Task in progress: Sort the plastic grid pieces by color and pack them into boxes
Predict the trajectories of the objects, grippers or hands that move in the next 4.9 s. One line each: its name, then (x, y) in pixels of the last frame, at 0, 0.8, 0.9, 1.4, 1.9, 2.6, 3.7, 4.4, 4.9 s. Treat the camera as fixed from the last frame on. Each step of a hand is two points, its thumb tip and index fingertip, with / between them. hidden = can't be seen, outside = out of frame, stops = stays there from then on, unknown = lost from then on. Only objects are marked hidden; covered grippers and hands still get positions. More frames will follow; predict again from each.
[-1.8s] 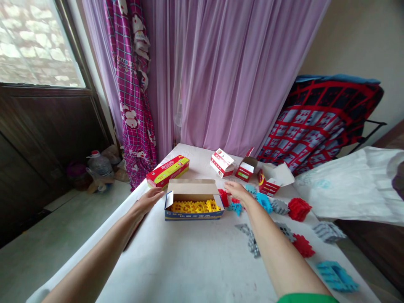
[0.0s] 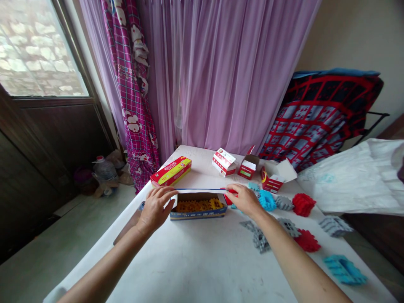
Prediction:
long blue cardboard box: (198, 205) (198, 204) (197, 204) (197, 203) (197, 203) (197, 204) (197, 203) (198, 203) (174, 160)
left hand: (173, 198)/(178, 192) (176, 210)/(181, 203) (176, 209)/(181, 202) (178, 205)/(181, 199) (178, 204)/(180, 199) (178, 216)/(182, 205) (184, 213)/(190, 190) (188, 212)/(195, 188) (178, 162)/(172, 149)
right hand: (227, 192)/(224, 190) (227, 204)/(220, 199) (227, 204)/(220, 199) (225, 202)/(219, 199) (224, 200)/(221, 200) (225, 209)/(220, 207) (232, 215)/(226, 205) (238, 229)/(232, 219) (241, 229)/(235, 219)

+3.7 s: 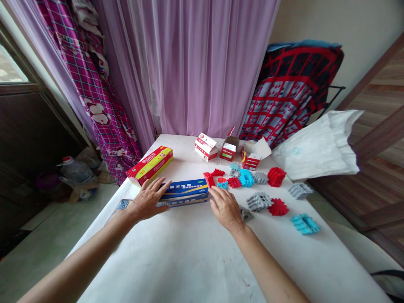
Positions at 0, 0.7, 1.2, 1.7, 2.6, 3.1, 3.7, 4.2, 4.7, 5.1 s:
long blue cardboard box: (182, 192) (183, 192) (153, 152) (148, 155) (146, 152) stops
long red cardboard box with white interior: (230, 148) (230, 148) (230, 148) (230, 148) (230, 148) (229, 145) (219, 142) (194, 182) (189, 203) (195, 202)
left hand: (167, 204)/(170, 181) (170, 203)/(176, 179) (154, 154)/(146, 140) (152, 156)/(144, 141) (224, 153)/(229, 147) (236, 133)/(227, 131) (227, 117)/(219, 118) (175, 165)/(170, 168) (165, 191)/(161, 180) (192, 229)/(198, 212)
right hand: (214, 198)/(207, 189) (219, 211)/(213, 202) (222, 210)/(217, 202) (223, 210)/(217, 202) (338, 180)/(333, 173) (336, 180)/(332, 173) (344, 180)/(338, 171) (353, 183)/(350, 176) (269, 196)/(259, 190) (230, 196)/(224, 188)

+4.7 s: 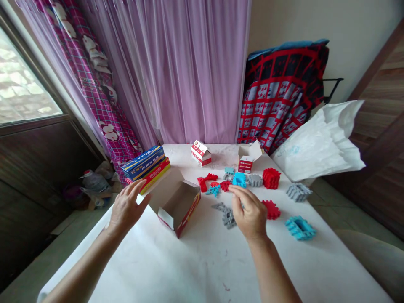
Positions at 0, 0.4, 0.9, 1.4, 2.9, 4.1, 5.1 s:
long red cardboard box with white interior: (178, 206) (181, 205) (179, 205) (185, 209) (189, 208) (191, 212) (176, 198)
left hand: (149, 194)/(147, 184) (169, 227)/(176, 212) (155, 205)/(154, 186) (163, 204)/(164, 210) (167, 223)/(169, 219) (168, 227)/(169, 226) (168, 217)/(170, 212)
right hand: (237, 194)/(228, 188) (210, 197)/(206, 190) (196, 184)/(196, 182) (195, 190)/(196, 187) (198, 183)/(200, 190) (202, 187)/(202, 186) (242, 228)/(235, 223)

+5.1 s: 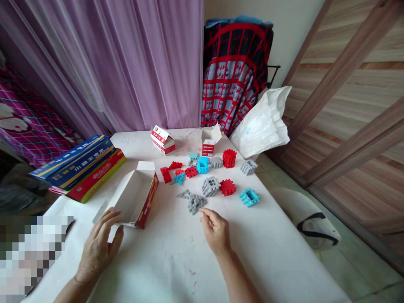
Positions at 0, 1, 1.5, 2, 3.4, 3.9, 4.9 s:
long red cardboard box with white interior: (134, 199) (139, 195) (136, 196) hidden (141, 192) (150, 189) (148, 189)
right hand: (204, 214)/(198, 211) (193, 219)/(187, 218) (192, 219)/(186, 218) (193, 220)/(187, 219) (206, 209)/(207, 202) (205, 211)/(206, 203) (207, 185)/(215, 174)

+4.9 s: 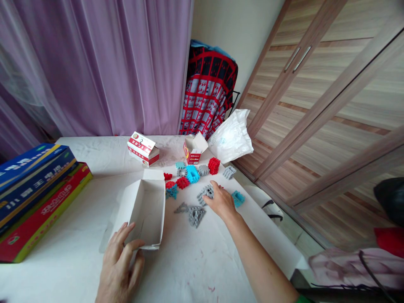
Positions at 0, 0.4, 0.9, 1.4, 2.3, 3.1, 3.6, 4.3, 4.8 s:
long red cardboard box with white interior: (145, 212) (141, 212) (131, 222) (141, 229) (141, 237) (146, 233) stops
gray square grid piece: (206, 194) (206, 193) (208, 194) (208, 193) (164, 205) (158, 211) stops
gray square grid piece: hidden hidden hidden hidden (204, 196) (204, 196) (205, 195) (168, 209) (149, 232)
left hand: (137, 252)/(142, 246) (134, 253)/(139, 247) (127, 265)/(130, 261) (121, 277)/(128, 274) (121, 275)/(130, 276) (123, 274)/(130, 275) (123, 273)/(130, 274) (121, 274)/(131, 274) (120, 275)/(130, 275)
right hand: (206, 195)/(211, 183) (207, 195)/(210, 183) (210, 195)/(213, 182) (207, 197)/(210, 183) (160, 214)/(161, 196) (212, 191)/(213, 188) (205, 197)/(209, 188) (166, 218)/(167, 197) (168, 215)/(166, 204)

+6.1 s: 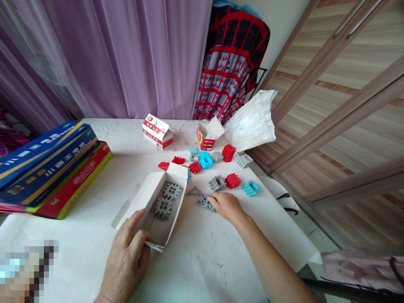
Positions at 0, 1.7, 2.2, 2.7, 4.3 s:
gray square grid piece: (245, 160) (245, 160) (243, 158) (240, 152) (158, 225)
right hand: (209, 197)/(212, 202) (248, 147)/(251, 144) (240, 161)/(245, 152) (234, 159)/(235, 147) (254, 164)/(255, 158)

